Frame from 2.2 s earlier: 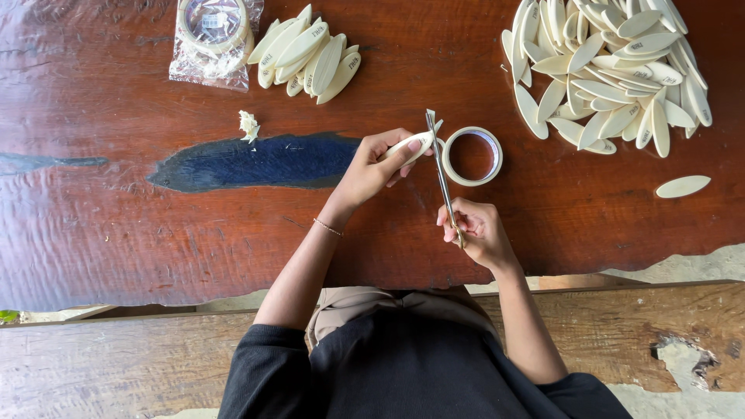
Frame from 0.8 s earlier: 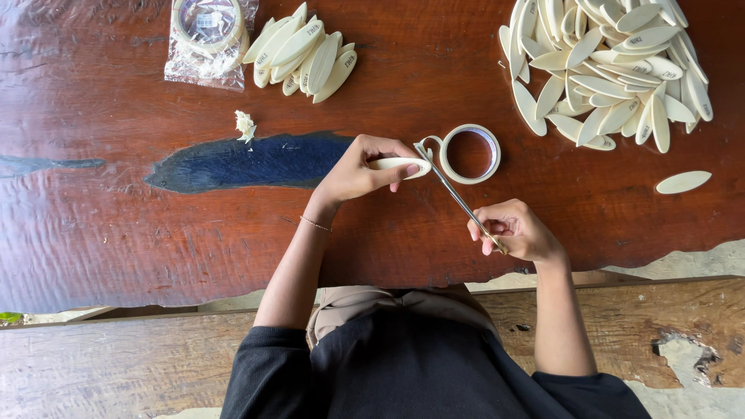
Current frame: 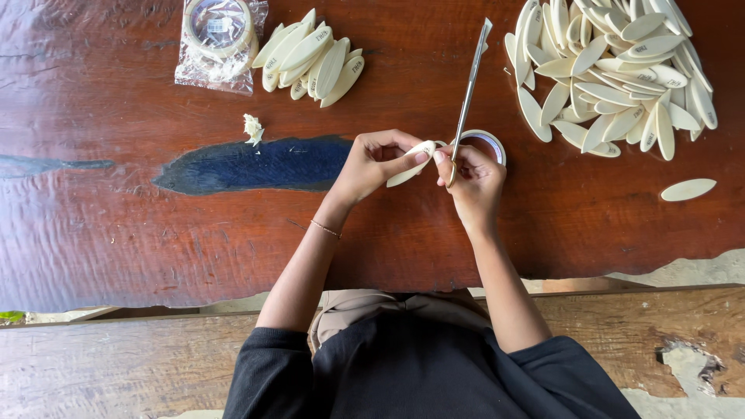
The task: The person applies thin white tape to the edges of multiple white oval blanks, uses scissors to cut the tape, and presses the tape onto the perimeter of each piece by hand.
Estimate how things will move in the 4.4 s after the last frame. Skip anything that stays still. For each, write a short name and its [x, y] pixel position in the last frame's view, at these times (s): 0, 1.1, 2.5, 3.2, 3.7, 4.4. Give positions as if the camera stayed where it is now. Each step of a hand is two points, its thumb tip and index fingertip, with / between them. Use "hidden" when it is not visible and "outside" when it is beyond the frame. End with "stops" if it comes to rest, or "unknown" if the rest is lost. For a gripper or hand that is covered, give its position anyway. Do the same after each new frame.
steel scissors with gold handles: [467, 102] [427, 184] [473, 134] [494, 130] [490, 138] [501, 145]
white oval blank: [411, 164] [408, 162] [413, 169] [419, 165] [427, 159] [428, 161]
small scrap of white tape: [487, 28] [423, 120] [488, 66] [523, 69] [521, 74] [541, 90]
left hand: [426, 160]/[426, 148] [410, 141]/[409, 136] [429, 178]/[430, 167] [425, 172]/[428, 153] [419, 145]/[422, 142] [412, 141]/[410, 140]
right hand: [436, 153]/[438, 153] [415, 236]/[420, 226] [438, 187]/[440, 177] [452, 174]/[455, 173] [450, 178]/[451, 182] [448, 179]/[453, 180]

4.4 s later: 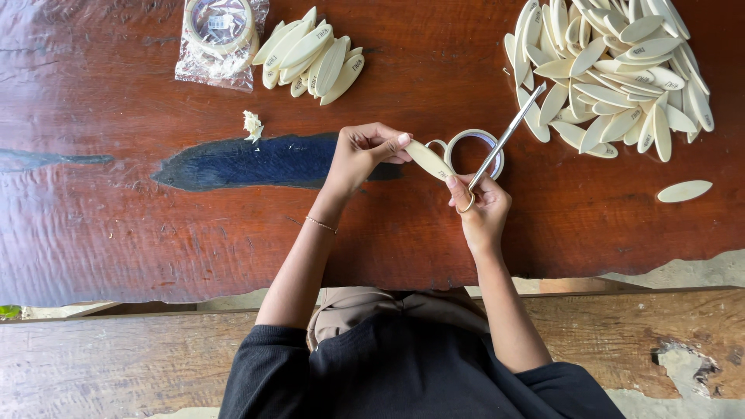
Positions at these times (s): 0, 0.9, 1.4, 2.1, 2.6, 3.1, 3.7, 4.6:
steel scissors with gold handles: [501, 144] [464, 146] [432, 193] [434, 227] [449, 210] [443, 210] [431, 214] [430, 218]
roll of thin white tape: [474, 157] [474, 157] [474, 157] [474, 157] [474, 157] [474, 157] [474, 157] [471, 175]
white oval blank: [427, 159] [316, 69] stops
small scrap of white tape: [540, 90] [484, 86] [400, 172] [384, 233] [247, 119] [251, 122] hidden hidden
left hand: [412, 139]/[410, 138] [297, 83]/[284, 76] [349, 165]/[362, 167] [393, 228]/[395, 226] [261, 120]/[249, 125] [276, 138]/[255, 124] [372, 149]/[365, 161] [409, 147]/[407, 144]
right hand: [447, 178]/[452, 179] [432, 186]/[436, 189] [448, 241]/[461, 212] [463, 250]/[468, 215] [435, 260]/[456, 222] [434, 259]/[451, 223] [469, 245]/[470, 228] [486, 192]/[485, 193]

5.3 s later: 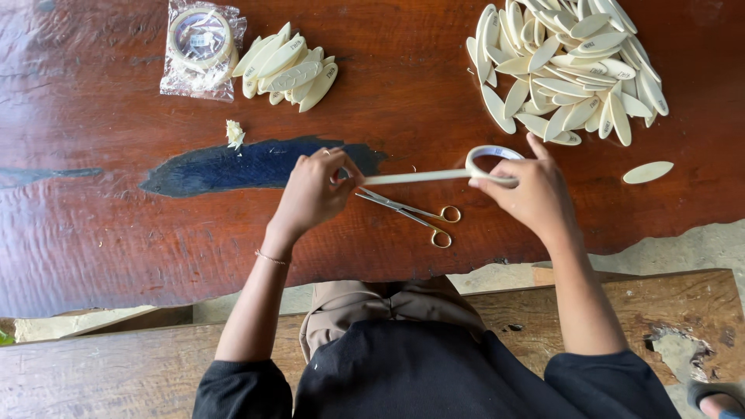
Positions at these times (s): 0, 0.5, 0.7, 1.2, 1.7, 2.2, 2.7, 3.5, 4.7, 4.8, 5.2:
roll of thin white tape: [496, 165] [482, 185] [515, 165] [523, 176] stops
white oval blank: [516, 98] [516, 98] [516, 98] [516, 98] [496, 100] [455, 85] stops
white oval blank: [558, 122] [558, 122] [558, 122] [558, 122] [558, 122] [558, 122] [533, 126] hidden hidden [540, 131] [540, 131]
white oval blank: hidden hidden hidden hidden hidden hidden hidden hidden [490, 103] [448, 120] [370, 145]
left hand: [355, 188]/[355, 183] [330, 164]/[334, 161] [354, 168]/[350, 164] [366, 170]/[370, 170] [368, 166]/[369, 165] [364, 163]/[368, 170] [366, 165]/[369, 170] [361, 160]/[368, 171] [359, 159]/[370, 165] [358, 156]/[369, 168] [360, 140]/[368, 174]
right hand: [476, 186]/[493, 186] [496, 197]/[497, 195] [498, 180]/[510, 179] [528, 113]/[508, 97] [495, 97]/[487, 92] [472, 69]/[473, 53] [520, 136]/[529, 116] [517, 94]/[520, 75] [514, 105]/[523, 96] [468, 124]/[481, 107] [392, 151]/[400, 146]

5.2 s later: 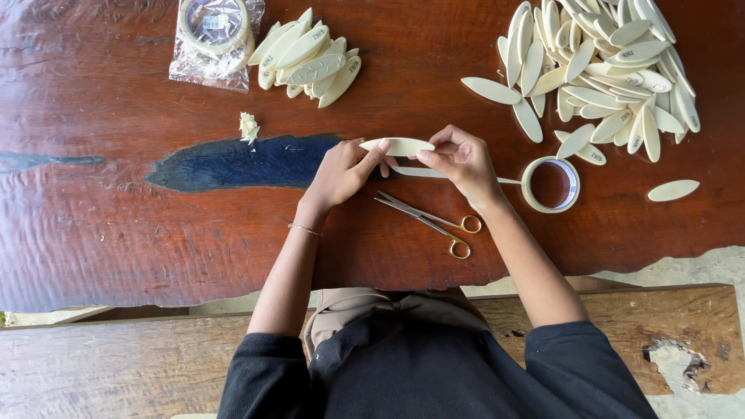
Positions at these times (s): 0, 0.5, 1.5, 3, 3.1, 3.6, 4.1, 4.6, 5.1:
white oval blank: [397, 147] [386, 145] [419, 152] stops
left hand: [389, 143]/[393, 178] [383, 131]/[378, 171] [404, 155]/[421, 135] [408, 157]/[424, 139] [409, 156]/[427, 140] [408, 164]/[417, 144] [401, 159]/[412, 140] [407, 158]/[419, 142] [408, 160]/[420, 141]
right hand: [419, 153]/[426, 148] [416, 170]/[414, 153] [410, 150]/[414, 148] [403, 153]/[412, 150] stops

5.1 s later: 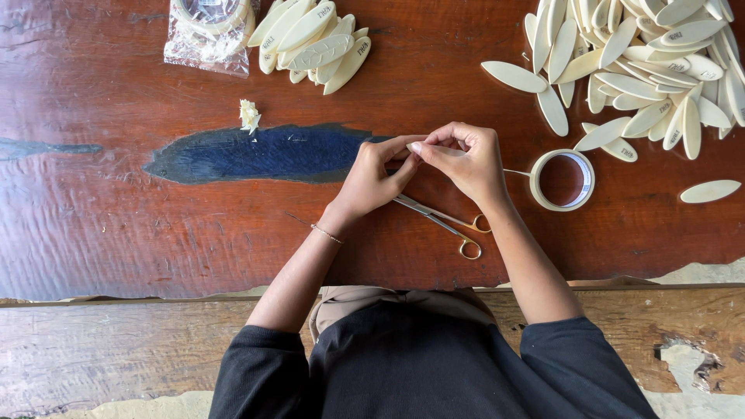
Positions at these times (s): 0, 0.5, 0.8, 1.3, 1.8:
right hand: [414, 150]/[421, 147] [414, 149]/[424, 145] [419, 148]/[423, 143] [427, 139]/[430, 133] [426, 140]/[428, 133]

